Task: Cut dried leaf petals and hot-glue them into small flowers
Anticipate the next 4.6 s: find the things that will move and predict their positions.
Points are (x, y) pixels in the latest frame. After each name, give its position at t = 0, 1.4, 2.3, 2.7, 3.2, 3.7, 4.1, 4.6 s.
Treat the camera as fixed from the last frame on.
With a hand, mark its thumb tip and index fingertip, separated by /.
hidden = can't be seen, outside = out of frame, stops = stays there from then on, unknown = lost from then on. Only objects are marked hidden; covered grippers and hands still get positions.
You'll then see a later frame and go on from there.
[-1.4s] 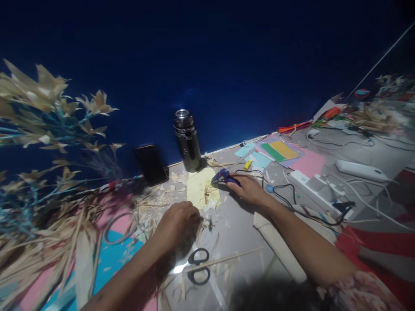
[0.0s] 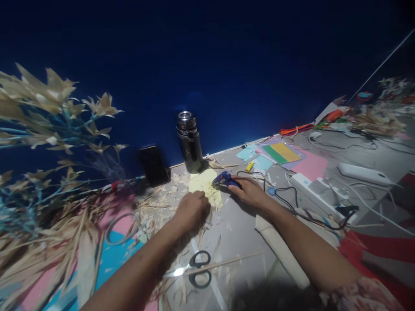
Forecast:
left hand: (202, 204)/(204, 210) (203, 212)/(203, 215) (197, 228)/(202, 234) (204, 201)/(204, 206) (199, 207)/(197, 215) (197, 205)/(195, 211) (199, 202)/(197, 207) (197, 224)/(201, 229)

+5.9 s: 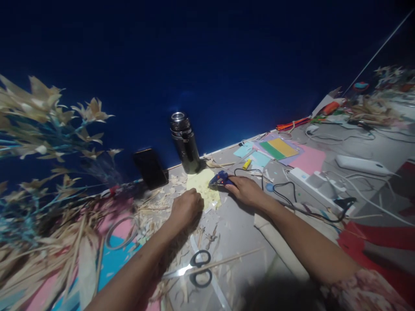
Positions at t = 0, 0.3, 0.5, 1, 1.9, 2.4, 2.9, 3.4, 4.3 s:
blue hot glue gun: (220, 179) (221, 178) (222, 179) (222, 178) (222, 179) (221, 179) (220, 181) (218, 186) (216, 188)
left hand: (201, 202)/(200, 208) (202, 203)/(202, 208) (202, 199)/(202, 205) (192, 224)/(191, 230) (206, 212)/(207, 213) (205, 210)/(206, 213) (205, 210)/(205, 213) (205, 209)/(206, 212) (211, 213)/(211, 216)
right hand: (227, 184)/(226, 184) (227, 184)/(226, 184) (227, 184)/(227, 184) (228, 184)/(228, 184) (227, 185)/(228, 183) (227, 185)/(228, 183) (227, 187)/(224, 183) (225, 191)/(220, 183) (223, 195)/(219, 188)

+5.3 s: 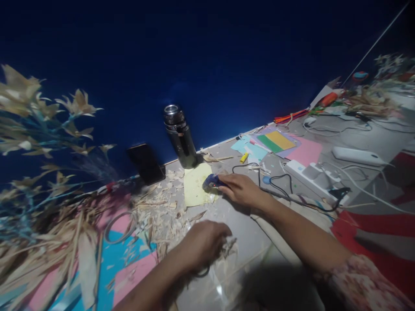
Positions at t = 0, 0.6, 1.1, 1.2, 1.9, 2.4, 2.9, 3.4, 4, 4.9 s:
blue hot glue gun: (212, 181) (215, 176) (215, 177) (214, 177) (216, 175) (217, 169) (223, 167) (218, 175) (215, 178) (213, 181)
left hand: (222, 238)/(225, 242) (206, 200)/(210, 201) unknown
right hand: (219, 188)/(215, 182) (221, 182)/(220, 181) (220, 183)/(220, 180) (220, 183)/(220, 181) (221, 182)/(222, 182) (222, 173)/(224, 177) (220, 179)/(223, 183) (213, 192)/(211, 190) (212, 192)/(213, 194) (212, 196)/(212, 199)

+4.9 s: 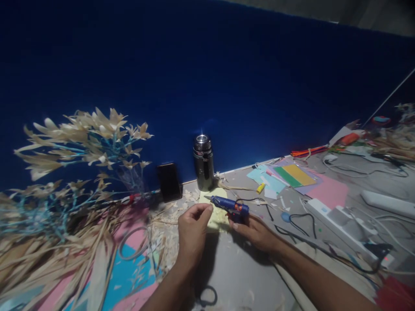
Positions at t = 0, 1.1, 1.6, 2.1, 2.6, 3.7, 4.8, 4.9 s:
blue hot glue gun: (233, 208) (238, 200) (239, 200) (237, 200) (236, 197) (232, 207) stops
right hand: (232, 224)/(230, 227) (236, 221)/(236, 218) (236, 219)/(236, 214) (236, 219)/(235, 213) (236, 217)/(233, 210) (234, 226)/(235, 222) stops

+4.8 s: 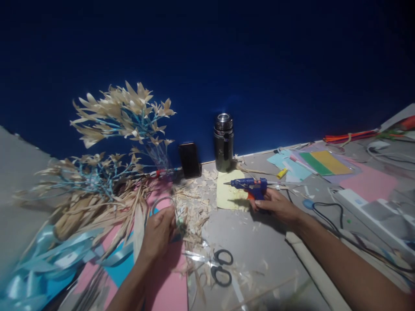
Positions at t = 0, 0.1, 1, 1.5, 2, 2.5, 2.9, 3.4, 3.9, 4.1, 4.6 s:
blue hot glue gun: (252, 186) (252, 185) (247, 190) (247, 199) (246, 198) (247, 199) (249, 188) (257, 209) (263, 193) (264, 192) (260, 195)
right hand: (253, 202)/(254, 202) (253, 202)/(254, 201) (251, 204)/(252, 210) (250, 215)/(251, 218) (251, 210)/(251, 216) (250, 210)/(251, 216) (252, 200)/(248, 199) (270, 213)/(257, 205) (272, 202)/(262, 192) stops

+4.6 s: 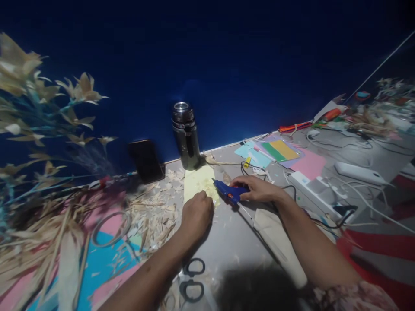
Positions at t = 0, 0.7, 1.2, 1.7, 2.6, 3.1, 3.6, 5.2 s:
blue hot glue gun: (229, 192) (229, 196) (229, 198) (229, 193) (222, 208) (221, 213) stops
left hand: (210, 204)/(210, 210) (206, 203)/(207, 207) (192, 195)/(192, 202) (208, 198)/(210, 206) unknown
right hand: (242, 199)/(230, 191) (242, 202)/(231, 195) (242, 204)/(231, 197) (241, 200)/(232, 193) (235, 211)/(223, 205) (231, 205)/(223, 196) (230, 202)/(227, 202) (185, 271)/(204, 286)

